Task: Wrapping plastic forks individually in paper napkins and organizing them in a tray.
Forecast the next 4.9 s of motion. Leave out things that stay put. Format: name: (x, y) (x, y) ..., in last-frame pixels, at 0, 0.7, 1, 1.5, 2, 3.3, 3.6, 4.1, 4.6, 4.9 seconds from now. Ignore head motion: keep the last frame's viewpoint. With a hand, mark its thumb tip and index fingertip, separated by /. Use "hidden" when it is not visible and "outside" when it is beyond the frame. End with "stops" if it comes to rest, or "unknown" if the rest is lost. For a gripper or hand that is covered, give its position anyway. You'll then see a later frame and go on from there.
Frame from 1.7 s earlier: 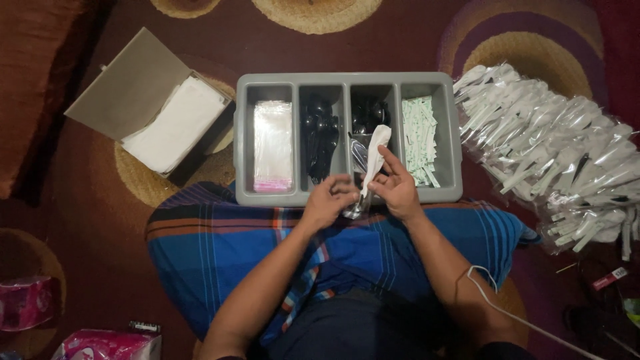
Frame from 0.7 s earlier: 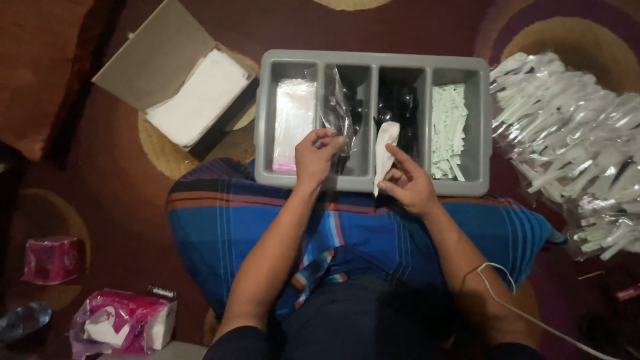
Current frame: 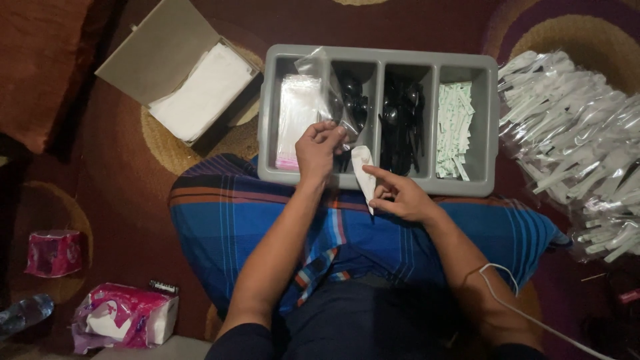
cutlery wrapped in white napkin: (365, 174) (368, 172) (369, 171) (368, 170) (369, 168) (372, 160) (372, 161) (371, 160) (355, 146) (355, 144)
clear plastic sleeve: (326, 98) (351, 106) (352, 106) (349, 108) (349, 111) (360, 122) (359, 124) (363, 131) (346, 133) (348, 133)
left hand: (343, 130)/(334, 125) (365, 144)/(354, 136) (364, 151)/(356, 139) (365, 156)/(356, 142) (363, 157)/(355, 143) (377, 173)/(366, 155) (377, 168)/(369, 158) (382, 173)/(375, 168) (368, 153)/(359, 151) (365, 153)/(355, 143)
right hand: (372, 205)/(367, 166) (375, 201)/(371, 164) (377, 200)/(374, 164) (377, 199)/(373, 167) (379, 195)/(388, 164) (380, 190)/(395, 151) (379, 192)/(392, 151) (381, 191)/(392, 151) (381, 180)/(385, 159) (379, 179)/(381, 170)

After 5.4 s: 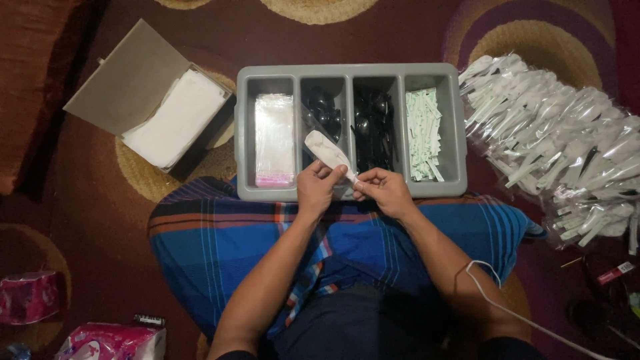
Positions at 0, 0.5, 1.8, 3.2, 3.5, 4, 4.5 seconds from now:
cutlery wrapped in white napkin: (330, 155) (332, 152) (326, 151) (333, 143) (332, 143) (338, 144) (327, 138)
clear plastic sleeve: (324, 149) (327, 147) (327, 149) (335, 148) (334, 148) (340, 152) (330, 146)
left hand: (347, 168)/(337, 163) (350, 171)/(342, 166) (346, 170)/(338, 168) (360, 178)/(350, 172) (361, 179)/(351, 173) (357, 184)/(350, 177) (350, 177)/(343, 171)
right hand: (358, 186)/(358, 179) (358, 184)/(359, 178) (360, 188)/(363, 167) (360, 184)/(365, 165) (361, 184)/(366, 166) (369, 179)/(368, 167) (431, 151)/(433, 142)

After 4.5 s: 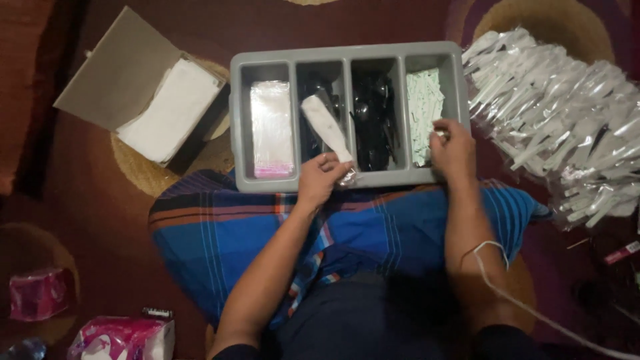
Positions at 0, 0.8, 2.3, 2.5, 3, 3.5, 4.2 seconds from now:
cutlery wrapped in white napkin: (326, 127) (323, 125) (300, 124) (302, 124) (296, 124) stops
clear plastic sleeve: (329, 135) (328, 132) (305, 128) (307, 128) (302, 129) stops
left hand: (351, 166)/(344, 160) (348, 162)/(339, 156) (332, 150)/(323, 146) (334, 151)/(325, 147) (330, 149)/(322, 147) (333, 151)/(325, 148) (331, 151)/(320, 147)
right hand: (434, 136)/(436, 126) (431, 143)/(433, 146) (367, 179)/(368, 176) stops

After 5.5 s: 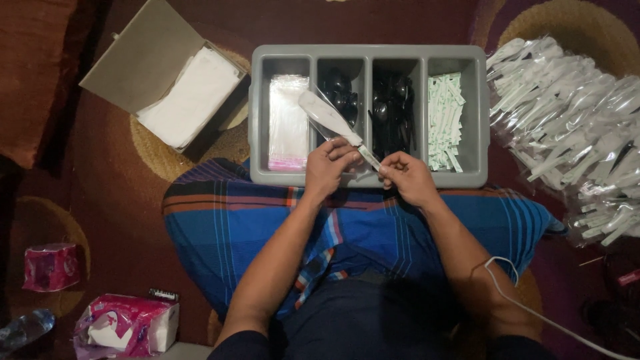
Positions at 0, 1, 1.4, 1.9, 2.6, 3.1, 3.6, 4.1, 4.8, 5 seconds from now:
cutlery wrapped in white napkin: (329, 116) (340, 117) (345, 117) (340, 127) (329, 129) (335, 133) (335, 133) (341, 140) stops
clear plastic sleeve: (333, 128) (342, 127) (346, 128) (344, 137) (335, 139) (340, 141) (340, 142) (348, 145) stops
green and white toothpick packet: (371, 160) (372, 165) (373, 167) (367, 172) (363, 171) (366, 160) (366, 155) stops
left hand: (359, 154)/(349, 142) (364, 163)/(355, 145) (366, 166)/(360, 148) (340, 137)/(342, 134) (322, 130)/(314, 121) (333, 135)/(322, 123) (331, 135)/(319, 125) (341, 143)/(320, 136) (355, 148)/(328, 134) (353, 149)/(330, 137)
right hand: (381, 168)/(382, 165) (380, 182)/(381, 138) (383, 183)/(374, 147) (379, 185)/(366, 156) (376, 183)/(385, 148) (382, 170)/(392, 146) (382, 167)/(397, 150) (383, 160)/(398, 152) (374, 164)/(388, 155) (373, 166)/(386, 155)

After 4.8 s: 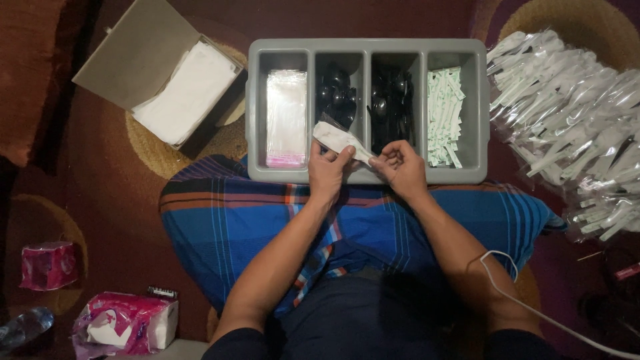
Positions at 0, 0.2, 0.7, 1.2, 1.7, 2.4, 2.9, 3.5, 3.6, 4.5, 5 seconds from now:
cutlery wrapped in white napkin: (341, 141) (341, 141) (337, 139) (338, 139) (340, 143) (338, 141) (341, 143) (349, 149) (354, 154) (356, 154) (380, 140)
clear plastic sleeve: (349, 147) (349, 147) (346, 145) (345, 145) (346, 150) (345, 151) (347, 154) (355, 160) (359, 167) (362, 169) (382, 155)
green and white toothpick packet: (360, 154) (360, 154) (362, 156) (362, 155) (363, 163) (359, 162) (359, 164) (365, 172) (369, 180) (370, 179) (390, 170)
left hand: (353, 146)/(326, 132) (350, 147)/(328, 135) (344, 144)/(323, 134) (348, 145)/(322, 134) (351, 150)/(325, 133) (349, 148)/(328, 133) (347, 150)/(330, 134) (356, 156)/(334, 137) (362, 161)/(342, 140) (365, 164)/(351, 145) (355, 146)/(353, 141)
right hand: (372, 163)/(385, 153) (371, 165)/(383, 154) (382, 174)/(381, 148) (377, 170)/(378, 153) (397, 165)/(384, 146) (383, 186)/(377, 181) (371, 191)/(363, 185) (389, 181)/(382, 168) (383, 186)/(377, 173) (376, 190)/(372, 181) (396, 172)/(390, 166)

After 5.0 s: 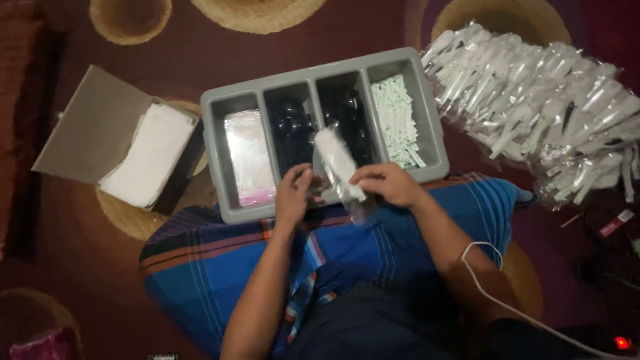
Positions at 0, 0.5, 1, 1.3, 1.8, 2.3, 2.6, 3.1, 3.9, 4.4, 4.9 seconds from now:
cutlery wrapped in white napkin: (338, 160) (484, 49) (459, 41) (455, 45) hidden hidden hidden hidden hidden hidden hidden
clear plastic sleeve: (343, 173) (478, 64) (454, 53) (450, 55) hidden hidden hidden hidden hidden hidden hidden
left hand: (315, 171)/(314, 166) (324, 180)/(319, 174) (322, 176)/(317, 171) (320, 175)/(316, 170) (317, 174)/(310, 167) (315, 186)/(312, 178) (296, 192)/(295, 181) (149, 184)/(136, 178) (123, 178)/(129, 175) (108, 189)/(100, 188) (107, 193)/(112, 192)
right hand: (359, 187)/(353, 182) (470, 65)/(469, 65) (442, 70)/(445, 66) (439, 78)/(448, 66) (434, 87)/(434, 80) (359, 194)/(353, 179) (359, 180)/(359, 174) (372, 155)/(372, 153) (365, 152)/(365, 150) stops

